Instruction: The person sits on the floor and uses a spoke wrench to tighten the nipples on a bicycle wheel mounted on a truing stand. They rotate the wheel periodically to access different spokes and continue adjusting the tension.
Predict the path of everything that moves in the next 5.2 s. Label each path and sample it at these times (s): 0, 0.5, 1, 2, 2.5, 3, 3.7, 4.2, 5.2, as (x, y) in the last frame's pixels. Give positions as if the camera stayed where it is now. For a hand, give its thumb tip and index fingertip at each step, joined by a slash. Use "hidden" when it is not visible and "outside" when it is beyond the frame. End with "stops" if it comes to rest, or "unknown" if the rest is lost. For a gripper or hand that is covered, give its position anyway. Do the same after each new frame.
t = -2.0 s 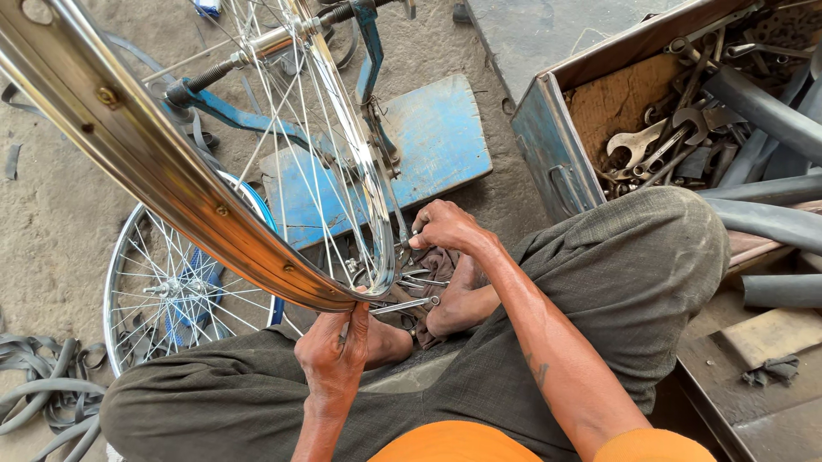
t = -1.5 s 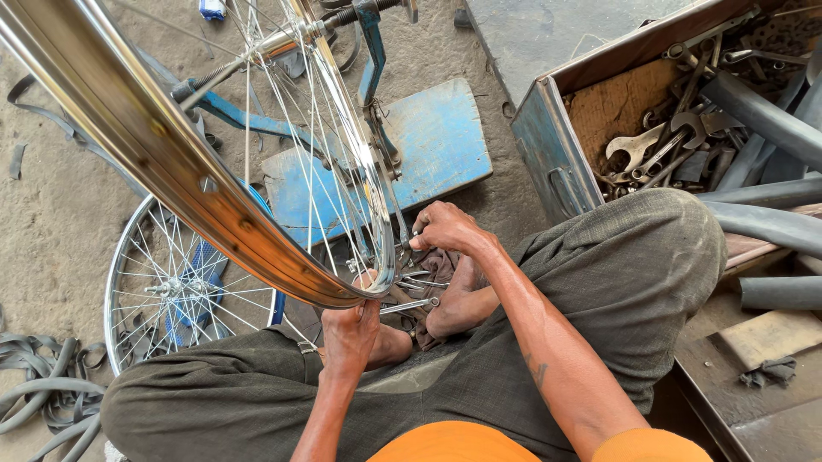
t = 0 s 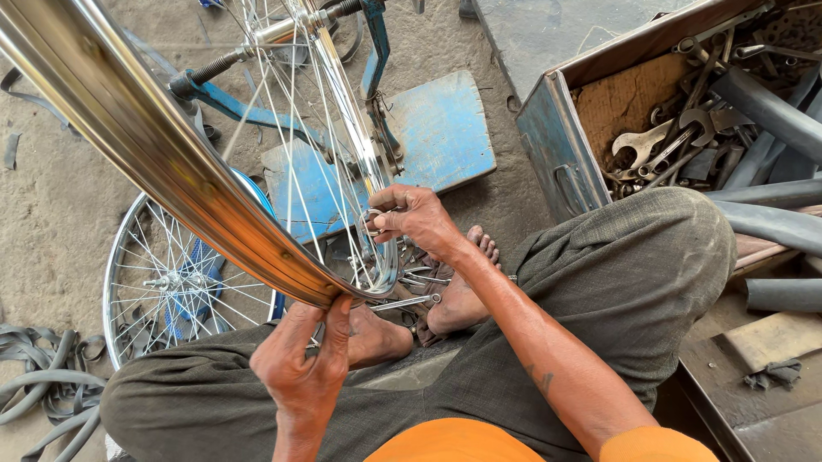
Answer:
small round spoke wrench: (371, 222) (368, 225) (371, 238) (373, 242) (377, 245) (383, 252) (387, 243) (373, 238) (372, 241)
left hand: (346, 301)/(332, 287) (339, 300)/(326, 288) (345, 302)/(335, 290) (351, 303)/(339, 288) (336, 251)/(326, 232) (356, 267)/(361, 240) (384, 263)/(371, 244) (325, 221)/(333, 202) (359, 224)/(363, 213)
right hand: (379, 219)/(372, 204) (368, 225)/(362, 208) (370, 234)/(367, 221) (363, 256)/(377, 229) (381, 241)/(375, 237) (384, 248)/(373, 251) (398, 240)/(384, 236) (376, 244)/(379, 231) (374, 244)/(369, 238)

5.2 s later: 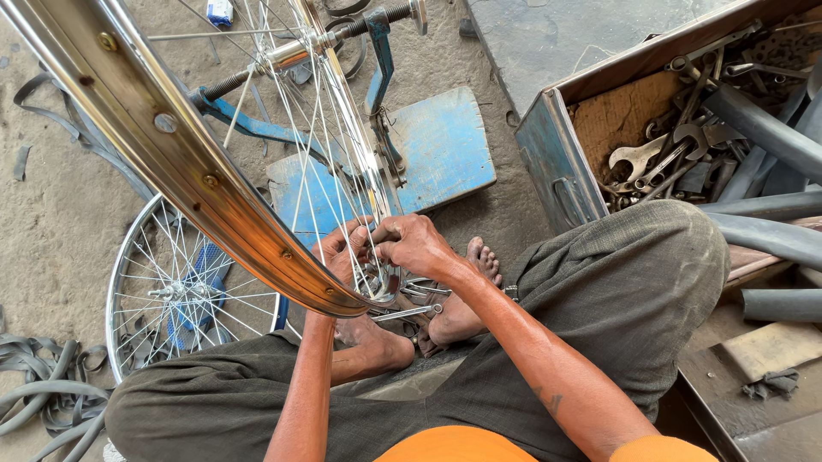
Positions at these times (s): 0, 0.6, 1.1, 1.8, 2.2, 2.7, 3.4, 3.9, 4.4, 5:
chrome bicycle wheel: (250, 154) (252, 153) (264, 163) (276, 173) (286, 174) (316, 167) (380, 119) (379, 115) (381, 118) (368, 135)
left hand: (363, 230)/(366, 219) (358, 238)/(371, 233) (368, 244)/(378, 241) (356, 261)/(372, 240) (383, 263)/(379, 244) (385, 276)/(379, 256) (390, 261)/(390, 245) (390, 256)/(390, 243) (387, 252)/(377, 248) (383, 246)/(369, 273)
right hand: (377, 250)/(372, 244) (372, 253)/(366, 248) (385, 252)/(377, 252) (404, 223)/(396, 229) (410, 219)/(400, 224) (411, 220)/(401, 226) (419, 207)/(425, 214) (420, 201)/(428, 214) (421, 204)/(432, 217) (406, 242)/(408, 238)

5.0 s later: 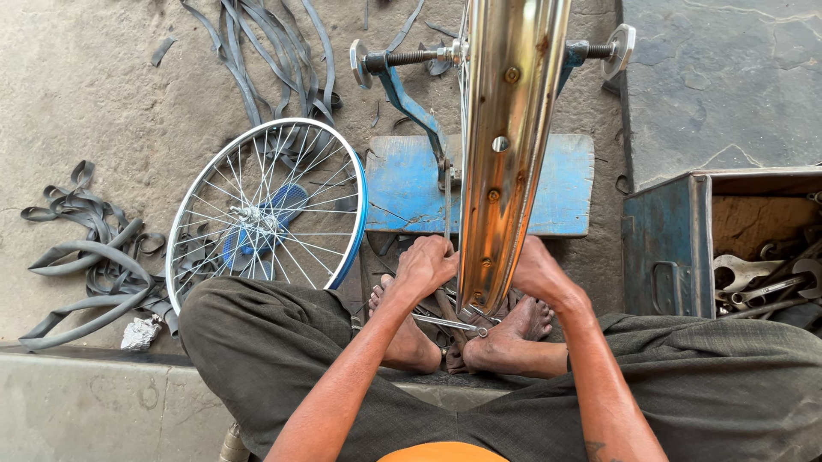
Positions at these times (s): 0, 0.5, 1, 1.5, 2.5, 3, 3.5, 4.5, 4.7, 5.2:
chrome bicycle wheel: (505, 148) (501, 146) (499, 148) (495, 140) (540, 116) (539, 107) (579, 108) (558, 133) (542, 129) (527, 110)
small round spoke wrench: hidden hidden hidden hidden (483, 247) (500, 272) (527, 283) hidden hidden hidden
blue-rimmed bicycle wheel: (265, 221) (265, 221) (265, 221) (265, 221) (265, 221) (237, 260) (193, 271) (205, 231) stops
left hand: (467, 252)/(439, 270) (464, 259)/(436, 273) (474, 261)/(439, 270) (470, 259)/(446, 271) (243, 318)/(250, 320) (268, 341)/(272, 347) (121, 381)/(134, 375) (443, 181)/(441, 163) (446, 186)/(443, 173) (432, 166)/(433, 153)
right hand: (493, 258)/(492, 255) (483, 261)/(490, 253) (485, 259)/(494, 256) (480, 255)/(484, 256) (495, 244)/(494, 230) (516, 265)/(510, 257) (541, 275)/(538, 268) (585, 258)/(572, 248) (574, 259)/(560, 231) (514, 310)/(514, 300)

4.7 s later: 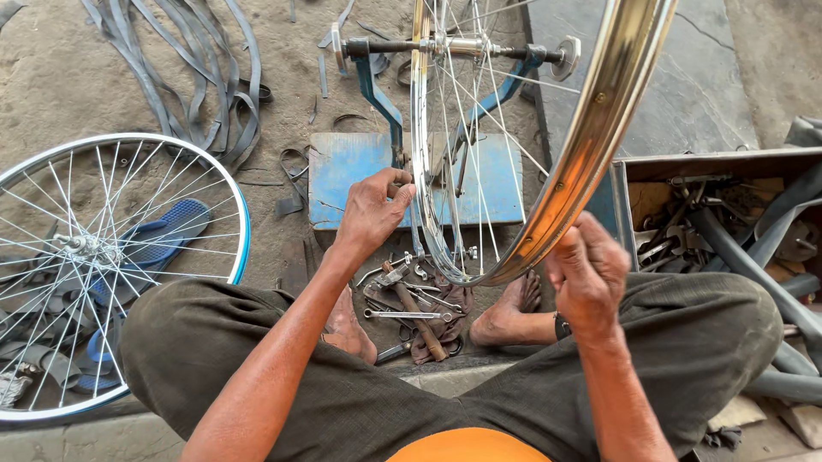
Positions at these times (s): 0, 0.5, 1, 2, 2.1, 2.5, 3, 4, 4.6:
chrome bicycle wheel: (527, 128) (512, 113) (509, 123) (509, 123) (509, 123) (509, 123) (509, 123) (499, 118) (582, 108)
left hand: (415, 187)/(407, 177) (404, 169)/(400, 157) (409, 163)/(398, 152) (430, 282)/(422, 255) (425, 288)/(423, 260) (423, 299)/(425, 265) (438, 286)/(445, 269) (484, 293)/(469, 259) (631, 190)/(545, 117)
right hand: (563, 233)/(542, 214) (504, 289)/(500, 282) (558, 229)/(544, 220) (538, 194)/(543, 195) (539, 194)/(543, 195) (541, 194)/(546, 192) (540, 198)/(543, 192) (471, 276)/(474, 266) (462, 277)/(465, 269)

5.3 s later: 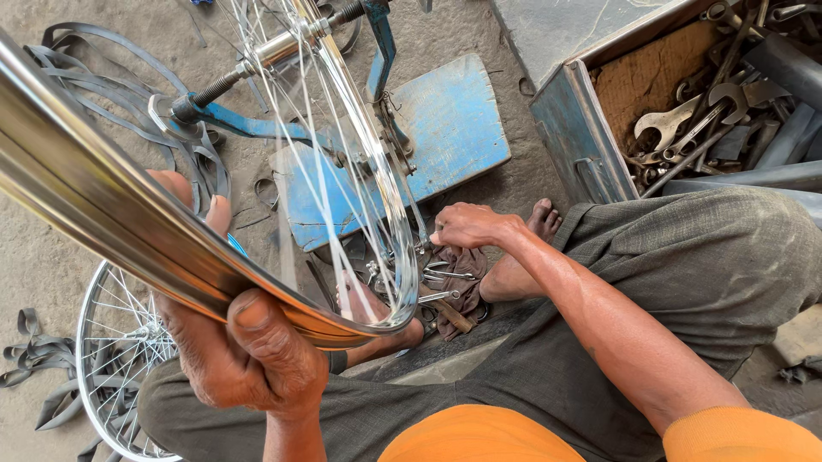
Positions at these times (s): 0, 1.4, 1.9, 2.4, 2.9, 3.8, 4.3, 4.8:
left hand: (244, 302)/(174, 220) (380, 316)/(373, 279) (395, 295)/(393, 275) (391, 294)/(386, 273) (393, 291)/(389, 271) (382, 280)/(369, 267) (387, 290)/(383, 270) (379, 277)/(363, 265)
right hand: (436, 241)/(456, 249) (434, 249)/(451, 239) (435, 252)/(447, 238) stops

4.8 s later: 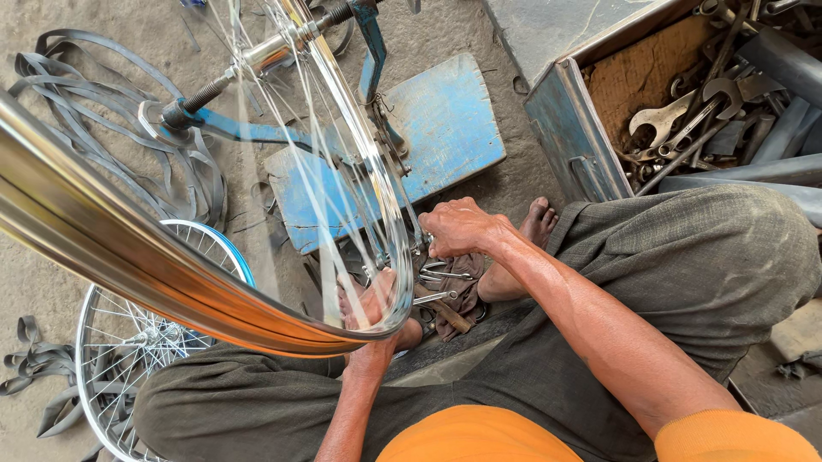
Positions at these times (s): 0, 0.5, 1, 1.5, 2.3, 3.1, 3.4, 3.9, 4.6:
chrome bicycle wheel: (238, 180) (236, 180) (237, 180) (239, 181) (233, 190) (207, 195) (212, 193) (235, 194) (236, 194)
left hand: (375, 278)/(358, 267) (379, 281)/(366, 268) (387, 285)/(378, 270) (379, 281)/(359, 264) (372, 343)/(356, 323) (311, 343)/(301, 277) (328, 339)/(309, 280) (397, 325)/(378, 300) (391, 328)/(384, 308)

